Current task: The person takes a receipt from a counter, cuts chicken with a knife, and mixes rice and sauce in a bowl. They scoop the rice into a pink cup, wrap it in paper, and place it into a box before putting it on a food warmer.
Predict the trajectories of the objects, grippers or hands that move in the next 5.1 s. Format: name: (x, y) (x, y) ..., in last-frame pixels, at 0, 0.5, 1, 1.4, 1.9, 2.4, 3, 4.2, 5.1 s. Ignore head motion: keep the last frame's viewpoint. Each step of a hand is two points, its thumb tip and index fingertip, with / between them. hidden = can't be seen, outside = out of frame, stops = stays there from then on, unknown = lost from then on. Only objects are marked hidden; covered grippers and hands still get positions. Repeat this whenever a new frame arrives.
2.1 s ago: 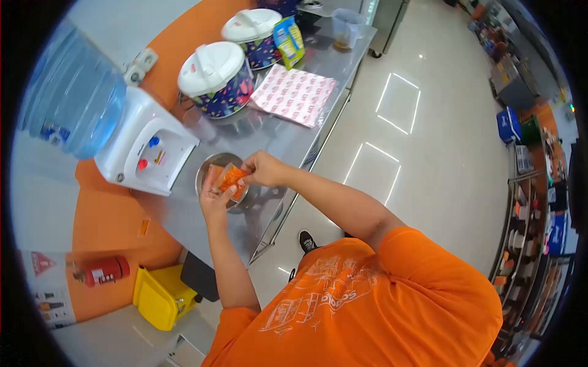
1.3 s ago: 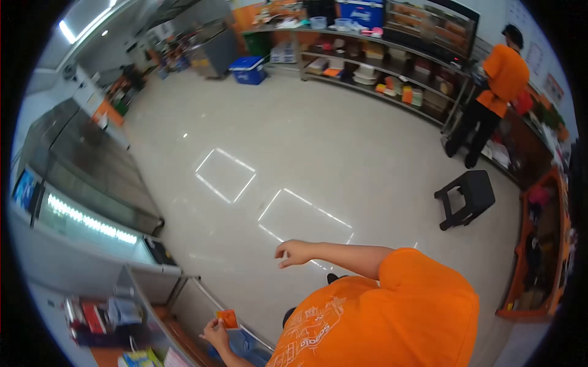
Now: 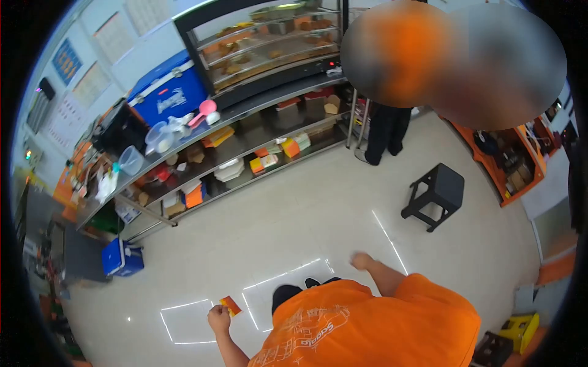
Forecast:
orange sauce packet: (231, 306) (211, 200) (233, 161) (305, 129) (402, 109) (457, 85) (457, 84) (501, 93) (500, 125)
white paper receipt: hidden hidden hidden hidden hidden hidden (530, 74) (536, 97) (502, 88)
left hand: (224, 306)/(223, 308) (209, 200)/(208, 201) (229, 160)/(229, 160) (302, 127)/(300, 127) (401, 107)/(400, 107) (455, 84)/(454, 84) (456, 81)/(454, 82) (501, 91)/(500, 92) (501, 126)/(501, 128)
right hand: (349, 263)/(352, 262) (364, 256)/(363, 253) (338, 239)/(343, 241) (374, 170)/(377, 179) (407, 183)/(404, 190) (509, 109)/(506, 108) (528, 86)/(527, 87) (537, 100)/(538, 102) (492, 84)/(494, 91)

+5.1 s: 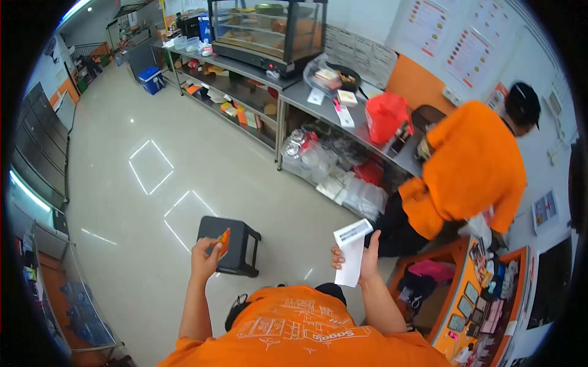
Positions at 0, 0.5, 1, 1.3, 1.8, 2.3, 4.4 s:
orange sauce packet: (223, 242) (193, 148) (188, 95) (188, 69) (205, 59) stops
white paper receipt: (351, 250) (302, 83) outside outside outside outside (285, 4)
left hand: (220, 245)/(218, 245) (190, 149)/(189, 152) (185, 95)/(186, 98) (186, 68)/(186, 70) (203, 58)/(202, 60) stops
right hand: (372, 230)/(340, 235) (297, 71)/(297, 71) outside outside outside outside outside

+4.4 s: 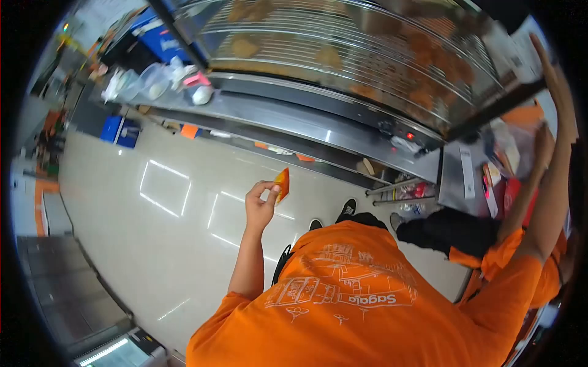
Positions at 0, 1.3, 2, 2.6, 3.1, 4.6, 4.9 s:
orange sauce packet: (282, 184) (295, 183) (245, 216) (434, 175) (474, 173) (472, 151) (469, 146)
white paper receipt: (516, 53) (515, 28) hidden hidden hidden hidden hidden
large knife with white handle: hidden hidden hidden (528, 165) (513, 157) (519, 193) (507, 189)
left hand: (276, 187)/(276, 187) (289, 190)/(287, 190) (241, 216)/(240, 217) (430, 174)/(430, 174) (471, 171)/(473, 171) (474, 147)/(471, 146) (471, 140)/(468, 139)

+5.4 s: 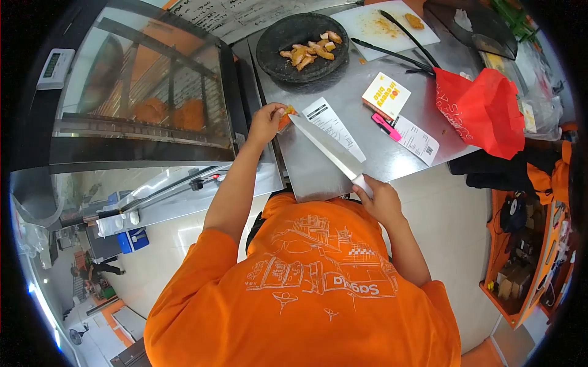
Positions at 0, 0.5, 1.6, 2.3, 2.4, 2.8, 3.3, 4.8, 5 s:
orange sauce packet: (286, 117) (285, 116) (276, 112) (280, 106) (277, 107) (278, 107) (282, 138) (139, 292) (126, 273)
large knife with white handle: (331, 151) (326, 151) (318, 150) (319, 146) (316, 146) (307, 137) (399, 44) hidden hidden
left hand: (282, 110)/(285, 109) (282, 110)/(284, 109) (274, 114)/(276, 112) (279, 113)/(278, 118) (276, 117)/(274, 122) (278, 120)/(276, 125) (282, 150)/(279, 153) (138, 300)/(142, 301) (122, 279)/(126, 279)
right hand: (357, 187)/(363, 178) (352, 185)/(357, 178) (339, 186)/(348, 173) (342, 185)/(349, 172) (341, 186)/(347, 174) (332, 174)/(339, 162) (396, 74)/(409, 76) (151, 291)/(145, 291) (135, 276)/(129, 269)

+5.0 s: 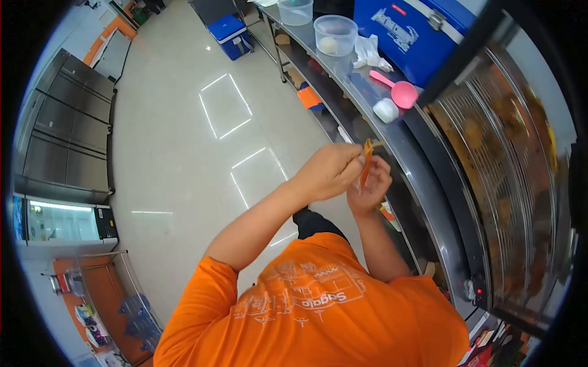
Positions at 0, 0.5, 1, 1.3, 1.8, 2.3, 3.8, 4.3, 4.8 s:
orange sauce packet: (367, 163) (337, 17) (330, 20) (328, 17) (326, 17) (326, 17) (327, 21) (328, 20) (332, 21)
left hand: (360, 159)/(352, 166) (326, 7)/(325, 15) (322, 9)/(325, 16) (325, 12)/(329, 13) (326, 12)/(329, 13) (326, 11)/(329, 11) (327, 14)/(329, 16) (325, 14)/(329, 14) (328, 18)/(331, 19)
right hand: (345, 174)/(372, 167) (340, 18)/(341, 14) (333, 20)/(333, 17) (332, 16)/(332, 12) (330, 11)/(332, 11) (330, 14)/(331, 15) (330, 20)/(332, 21) stops

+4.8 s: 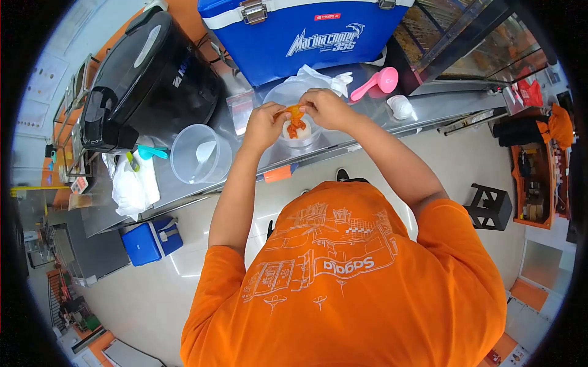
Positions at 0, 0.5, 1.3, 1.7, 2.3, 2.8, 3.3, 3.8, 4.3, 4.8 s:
orange sauce packet: (295, 113) (294, 111) (301, 99) (220, 159) (167, 183) (170, 170) stops
white plastic rice spoon: (204, 152) (204, 152) (204, 152) (204, 152) (204, 152) (204, 152) (194, 144) (298, 104) (287, 115) (281, 101)
left hand: (288, 115)/(287, 112) (288, 115)/(288, 111) (243, 184)/(230, 169) (225, 247)/(213, 240) (174, 258)/(169, 253) (161, 220)/(154, 206) (219, 208)/(218, 200) (274, 135)/(250, 124) (272, 119)/(261, 106) (269, 118)/(260, 103)
right hand: (304, 109)/(304, 107) (302, 113)/(302, 110) (314, 94)/(310, 94) (235, 155)/(234, 155) (169, 183)/(169, 182) (196, 196)/(197, 187) (202, 161)/(206, 148) (330, 92)/(316, 94) (310, 105)/(309, 107) (297, 101)/(299, 97)

